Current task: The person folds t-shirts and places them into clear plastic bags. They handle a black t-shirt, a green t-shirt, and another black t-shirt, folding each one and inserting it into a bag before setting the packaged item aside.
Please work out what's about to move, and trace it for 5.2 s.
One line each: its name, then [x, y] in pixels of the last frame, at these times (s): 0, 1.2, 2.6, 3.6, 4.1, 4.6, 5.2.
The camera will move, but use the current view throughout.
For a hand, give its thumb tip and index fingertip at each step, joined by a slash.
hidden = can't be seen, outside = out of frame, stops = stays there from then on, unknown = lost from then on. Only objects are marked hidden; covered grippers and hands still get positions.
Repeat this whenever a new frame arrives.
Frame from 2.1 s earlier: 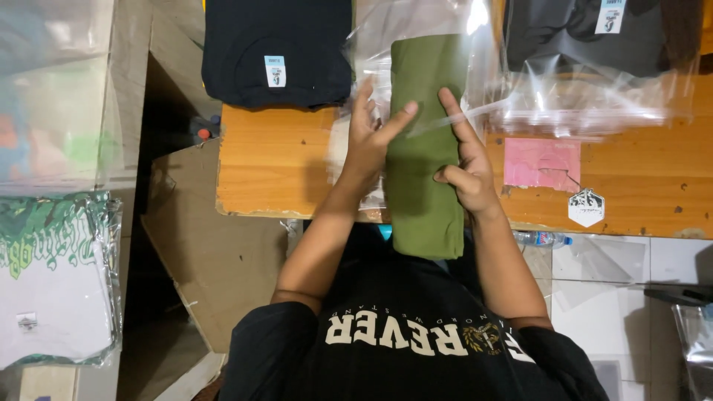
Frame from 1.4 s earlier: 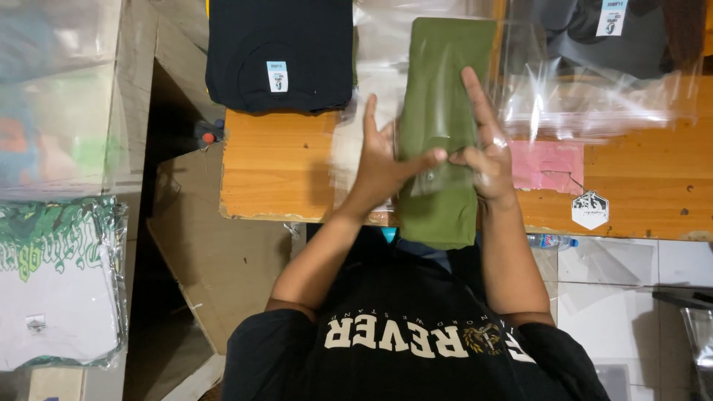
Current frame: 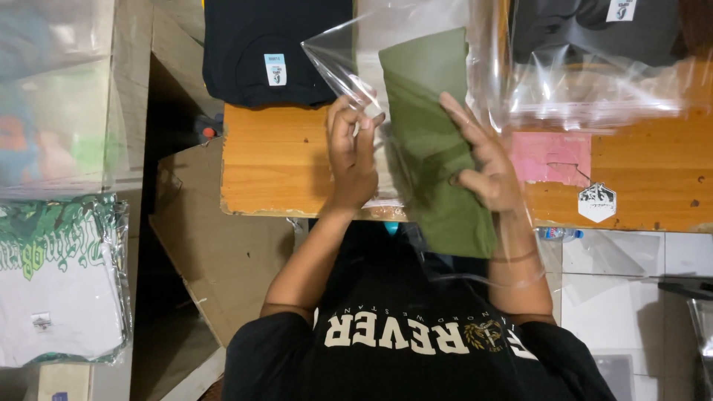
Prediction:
olive green t-shirt: [437, 143] [454, 129] [438, 137] [443, 142] [433, 143] [436, 137] [437, 138]
clear plastic bag: [423, 128] [459, 125] [435, 120] [435, 120] [424, 123] [429, 118] [432, 119]
left hand: [364, 120]/[371, 128] [414, 124]/[444, 111] [437, 115]/[413, 86] [377, 110]/[406, 97] [369, 99]/[344, 78] [373, 96]/[347, 71] [393, 110]/[347, 74]
right hand: [454, 181]/[446, 98] [457, 152]/[466, 73] [383, 139]/[390, 94] [390, 101]/[420, 49] [369, 131]/[410, 68] [392, 190]/[458, 131] [391, 201]/[456, 134]

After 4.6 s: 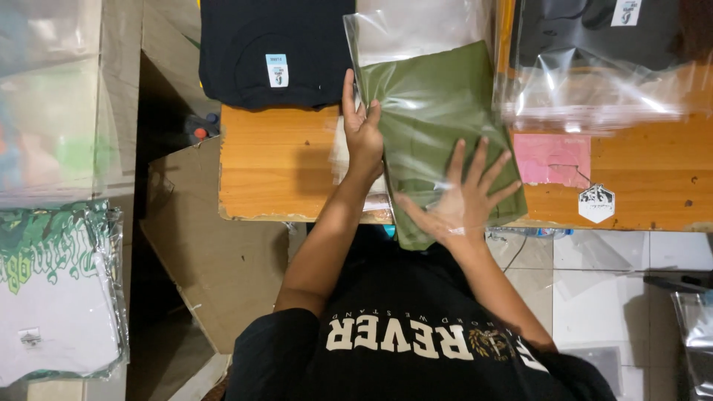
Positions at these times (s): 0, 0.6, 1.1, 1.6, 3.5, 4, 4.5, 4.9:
olive green t-shirt: [441, 139] [441, 140] [435, 142] [432, 139] [513, 53] [506, 53] [484, 50] [485, 149]
clear plastic bag: [435, 120] [435, 121] [434, 124] [430, 124] [505, 68] [499, 67] [483, 62] [473, 130]
left hand: [376, 98]/[349, 72] [399, 112]/[351, 76] [382, 128]/[372, 80] [372, 227]/[394, 210] [376, 39]/[305, 13] [359, 18]/[301, 2] [347, 54]/[343, 65] [314, 208]/[305, 126]
right hand: [397, 193]/[464, 134] [395, 203]/[461, 136] [431, 252]/[454, 213] [504, 232]/[495, 198] outside outside outside/[696, 10] outside

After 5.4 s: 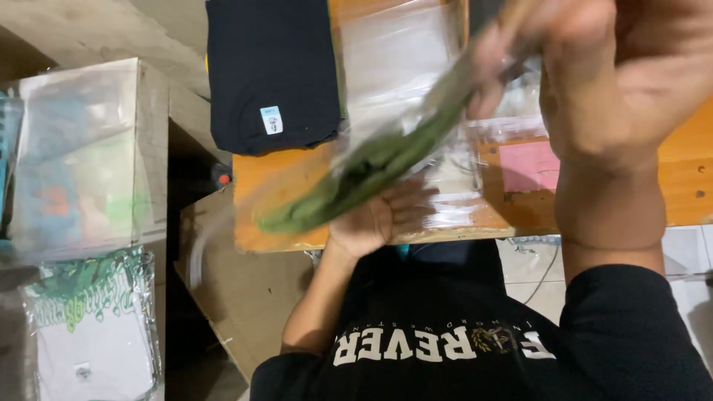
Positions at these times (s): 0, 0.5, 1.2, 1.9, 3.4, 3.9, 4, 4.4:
olive green t-shirt: [379, 165] [523, 89] outside stops
clear plastic bag: [373, 165] [530, 112] [563, 23] stops
left hand: [344, 168]/[424, 178] [381, 25]/[414, 17] [508, 5]/outside [491, 2]/outside [491, 6]/outside outside stops
right hand: [585, 9]/[531, 26] outside/[702, 172] [657, 119]/[661, 106] [664, 81]/[682, 59] outside unknown

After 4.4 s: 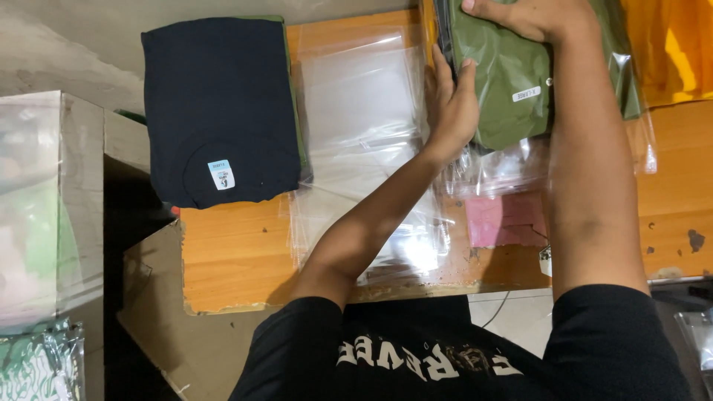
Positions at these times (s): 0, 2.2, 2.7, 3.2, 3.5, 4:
clear plastic bag: [362, 154] [362, 154] [362, 154] [367, 170] [364, 199] [374, 196]
left hand: [465, 59]/[432, 46] outside unknown
right hand: [462, 5]/outside [374, 175]/[383, 165] [372, 188]/[390, 168] [394, 199]/[393, 190] [419, 222]/[420, 217] [438, 266]/[452, 255]

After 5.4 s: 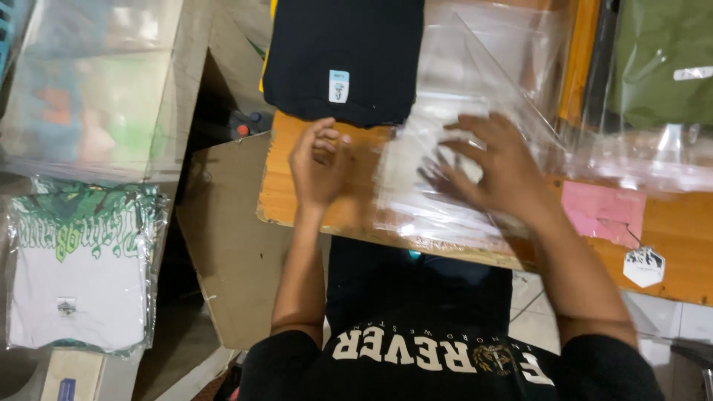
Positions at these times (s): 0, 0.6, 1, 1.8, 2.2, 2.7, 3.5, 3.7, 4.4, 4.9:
black folded t-shirt: [343, 53] [354, 32] [350, 30] [435, 171] [431, 166] [432, 173] [456, 170] [458, 171] [449, 229] [470, 229]
clear plastic bag: [474, 128] [542, 105] stops
left hand: [344, 138]/[331, 121] [344, 138]/[338, 121] [314, 127]/[291, 118] [386, 153]/[390, 142] [391, 159]/[382, 161] [391, 158]/[383, 134] [453, 171]/[454, 127] [450, 179]/[467, 143] [427, 151]/[428, 112] [486, 149]/[487, 110]
right hand: [441, 171]/[442, 147] outside outside [457, 102]/[465, 67] [485, 178]/[509, 162] [478, 162]/[492, 160] [462, 160]/[471, 118] [453, 193]/[476, 124] [475, 259]/[463, 197] [496, 252]/[496, 183]

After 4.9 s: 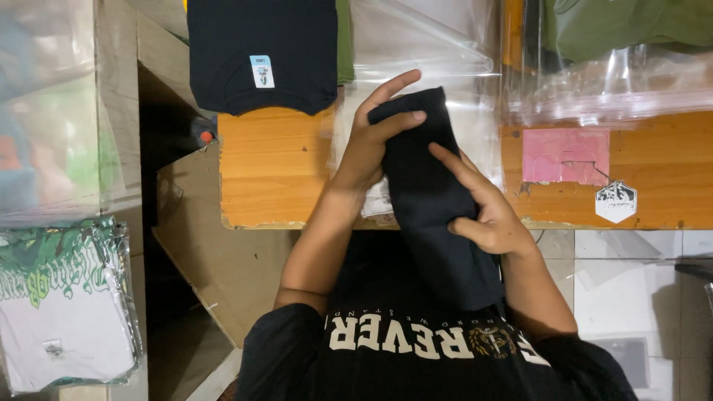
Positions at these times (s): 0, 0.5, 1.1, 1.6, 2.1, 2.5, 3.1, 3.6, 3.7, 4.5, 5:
black folded t-shirt: [437, 198] [525, 201] [513, 203] [501, 208] [524, 223] [524, 229] [492, 232] [482, 237] [478, 236] [496, 252] [498, 257]
clear plastic bag: [429, 72] [417, 97] [416, 98] [404, 111] [404, 123] [405, 120] [414, 113] [412, 118] [411, 118] [416, 121] [412, 130]
left hand: [421, 117]/[418, 74] [382, 139]/[389, 112] [400, 141]/[399, 128] [377, 185]/[380, 179] [387, 150]/[373, 162] [395, 148]/[397, 151] [407, 152]/[400, 126] [415, 165]/[416, 157] [410, 162]/[409, 165] [411, 202]/[406, 150] [424, 172]/[437, 166]
right hand: [451, 222]/[437, 152] [532, 228]/[543, 141] [527, 231]/[536, 144] [518, 234]/[523, 147] [533, 259]/[549, 165] [534, 269]/[549, 173] [514, 266]/[507, 173] [497, 257]/[487, 172] [493, 258]/[482, 175] [523, 289]/[503, 195] [510, 274]/[488, 196]

